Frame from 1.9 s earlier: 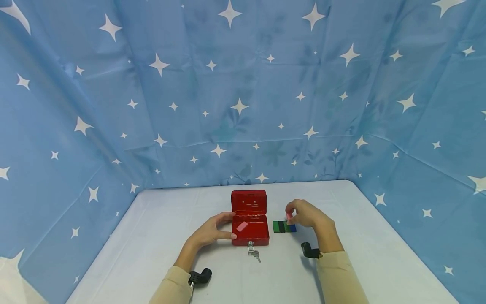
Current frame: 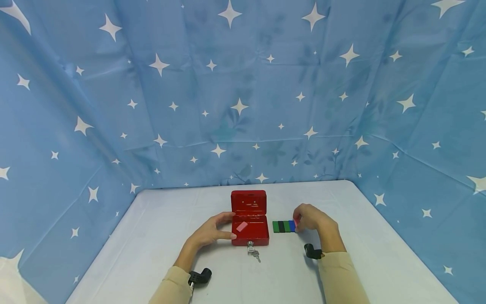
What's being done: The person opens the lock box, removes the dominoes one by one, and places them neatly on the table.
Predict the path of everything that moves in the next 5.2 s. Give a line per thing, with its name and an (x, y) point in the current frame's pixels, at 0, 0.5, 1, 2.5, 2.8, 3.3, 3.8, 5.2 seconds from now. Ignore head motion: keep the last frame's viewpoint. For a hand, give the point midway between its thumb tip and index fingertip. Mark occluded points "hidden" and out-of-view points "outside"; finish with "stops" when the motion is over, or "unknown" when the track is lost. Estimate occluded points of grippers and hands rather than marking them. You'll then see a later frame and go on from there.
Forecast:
right hand: (299, 227) (299, 228) (299, 228) (273, 214) (270, 215) (262, 216) (256, 219) (246, 220)

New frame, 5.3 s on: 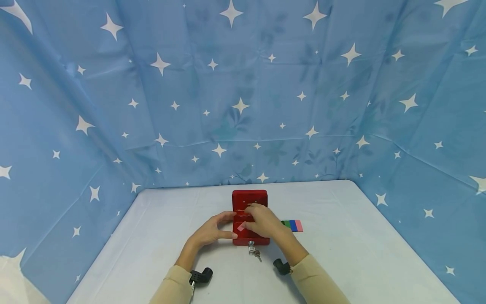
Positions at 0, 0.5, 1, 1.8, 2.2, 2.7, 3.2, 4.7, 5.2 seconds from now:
right hand: (246, 220) (245, 222) (246, 223) (245, 230) (245, 232) (248, 232) (250, 233) (250, 228) (251, 224)

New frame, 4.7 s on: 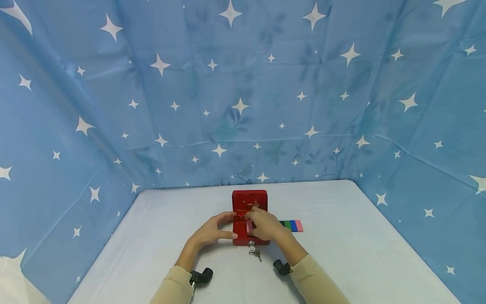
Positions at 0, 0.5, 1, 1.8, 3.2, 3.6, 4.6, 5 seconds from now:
pink domino: (249, 226) (251, 222) (254, 220) (261, 219) (277, 215) (281, 214) (289, 213) (294, 216)
right hand: (250, 228) (252, 224) (255, 222) (262, 219) (279, 216) (283, 215) (291, 213) (296, 216)

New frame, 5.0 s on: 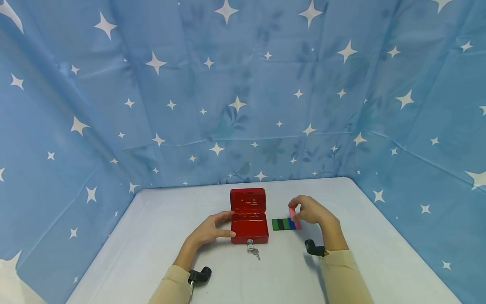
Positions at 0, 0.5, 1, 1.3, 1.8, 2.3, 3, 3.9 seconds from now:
pink domino: (292, 214) (295, 216) (299, 217) (300, 219) (302, 220) stops
right hand: (294, 215) (298, 216) (302, 218) (303, 219) (306, 221) (307, 223) stops

